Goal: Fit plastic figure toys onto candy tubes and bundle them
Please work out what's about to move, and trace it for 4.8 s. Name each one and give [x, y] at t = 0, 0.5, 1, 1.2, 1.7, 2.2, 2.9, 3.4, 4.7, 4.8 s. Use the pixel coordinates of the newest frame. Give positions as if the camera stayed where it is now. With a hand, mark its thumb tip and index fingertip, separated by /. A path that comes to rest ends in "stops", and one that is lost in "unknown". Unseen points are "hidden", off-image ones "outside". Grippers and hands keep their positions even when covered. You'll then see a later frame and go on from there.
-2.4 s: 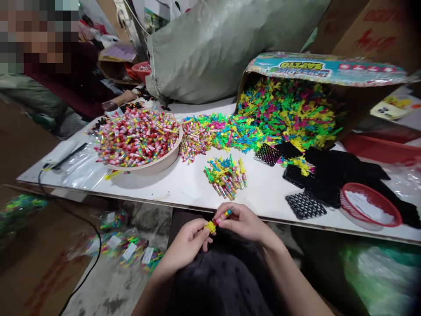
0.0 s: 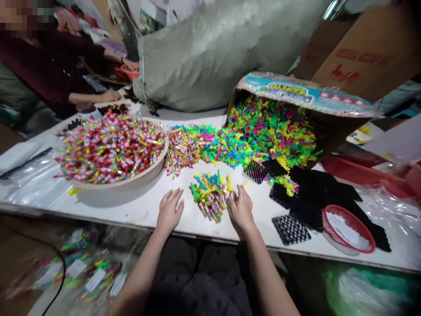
pink plastic figure toy: hidden hidden hidden hidden hidden [202, 159] [148, 192] [157, 189] [182, 227] [178, 231]
candy tube with red cap: hidden hidden hidden hidden hidden hidden [189, 160] [183, 177] [207, 250] [209, 250]

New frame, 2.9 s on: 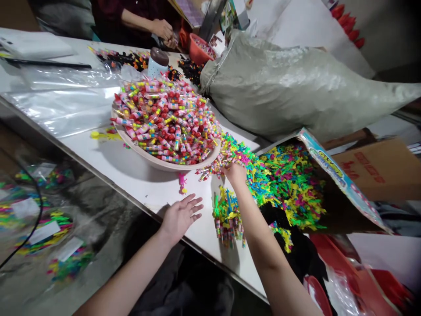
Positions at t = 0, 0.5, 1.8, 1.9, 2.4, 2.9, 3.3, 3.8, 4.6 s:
pink plastic figure toy: [182, 183] [187, 182] [226, 252] [224, 255] [206, 265] [205, 274] [205, 271] [204, 270] [201, 273]
candy tube with red cap: [224, 169] [235, 195] [250, 288] [252, 289] [245, 297] [242, 298] [242, 297] [244, 297] [241, 292]
left hand: [188, 203]/[198, 196] [188, 197]/[194, 193] [239, 283]/[226, 268] [239, 286]/[225, 270] [236, 295]/[225, 286] [241, 305]/[229, 291] [242, 305]/[225, 285] [237, 297]/[227, 285] [231, 291]/[224, 282]
right hand: [223, 168]/[227, 171] [233, 196]/[231, 197] [266, 305]/[255, 287] [267, 306]/[257, 287] [257, 314]/[250, 300] [255, 315]/[248, 302] [254, 315]/[247, 299] [252, 306]/[247, 296] [243, 297]/[242, 291]

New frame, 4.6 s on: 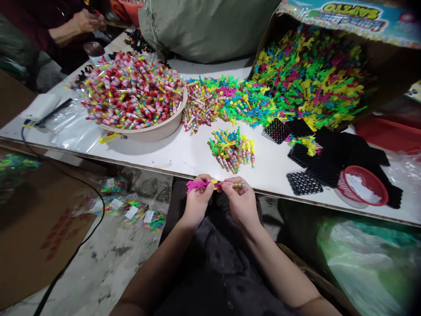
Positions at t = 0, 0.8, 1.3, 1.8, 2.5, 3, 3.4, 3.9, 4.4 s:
pink plastic figure toy: [198, 185] [259, 146] stops
candy tube with red cap: [230, 185] [268, 159] [260, 163] stops
green plastic figure toy: hidden hidden hidden hidden [255, 104] [227, 142] [197, 183] [211, 195] [209, 196]
candy tube with red cap: hidden hidden [184, 126] [181, 138] [176, 140] [179, 153] [197, 174] [217, 184] [223, 181]
left hand: [213, 184]/[210, 182] [206, 182]/[208, 174] [195, 134]/[191, 125] [183, 143]/[182, 136] [178, 147]/[185, 147] [188, 169]/[191, 157] [190, 183]/[198, 184] [209, 194]/[213, 194] [211, 195]/[211, 196]
right hand: [222, 183]/[226, 182] [268, 162]/[265, 157] [268, 166]/[265, 161] [269, 151]/[270, 143] [251, 113]/[249, 115] unknown

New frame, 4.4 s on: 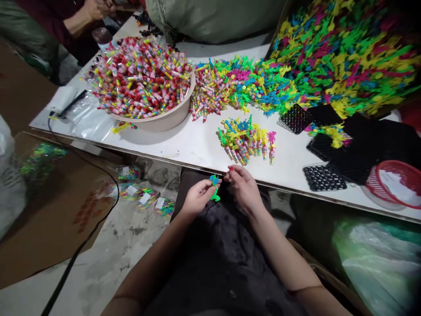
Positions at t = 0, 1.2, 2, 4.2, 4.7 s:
green plastic figure toy: [215, 188] [214, 194] [218, 199] [325, 103] [291, 149]
candy tube with red cap: [231, 173] [228, 180] [225, 188] [337, 111] [302, 160]
black perforated plastic holder: [296, 118] [296, 118] [296, 118] [319, 111] [289, 154]
left hand: [217, 187]/[218, 187] [214, 197]/[209, 202] [218, 203]/[214, 207] unknown
right hand: [230, 173]/[228, 169] [221, 184]/[222, 181] [221, 193]/[222, 190] [302, 118]/[323, 111] [278, 157]/[298, 156]

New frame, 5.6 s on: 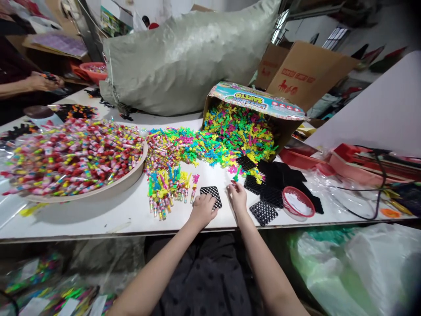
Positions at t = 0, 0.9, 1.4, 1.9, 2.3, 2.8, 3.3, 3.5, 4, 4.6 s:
pink plastic figure toy: [195, 179] [195, 179] [195, 179] [195, 179] [198, 179] [201, 171] [205, 173] [203, 172] [203, 171] [205, 167]
candy tube with red cap: [193, 194] [193, 194] [193, 194] [193, 194] [197, 190] [209, 182] [211, 183] [210, 183] [208, 182] [202, 179]
green plastic figure toy: [236, 176] [226, 175] [226, 175] [225, 174] [221, 175] stops
candy tube with red cap: [230, 188] [220, 184] stops
left hand: [217, 209]/[217, 202] [217, 208]/[218, 201] [217, 208]/[218, 200] [201, 200]/[200, 195] [196, 196]/[198, 192] [211, 183]/[210, 181] [212, 185]/[212, 185] [212, 186]/[211, 186] [211, 185]/[211, 183] [203, 180]/[202, 179]
right hand: [231, 185]/[232, 182] [219, 182]/[219, 184] [217, 183]/[218, 184] [218, 184]/[218, 184] stops

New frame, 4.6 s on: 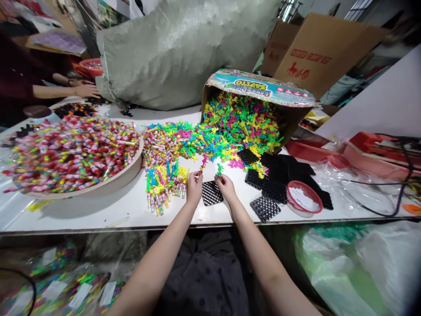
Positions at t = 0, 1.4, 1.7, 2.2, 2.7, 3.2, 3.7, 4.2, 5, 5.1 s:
pink plastic figure toy: [204, 162] [213, 172] stops
candy tube with red cap: [199, 174] [214, 181] [215, 180] [214, 179] stops
left hand: [201, 175]/[200, 173] [213, 181]/[213, 180] stops

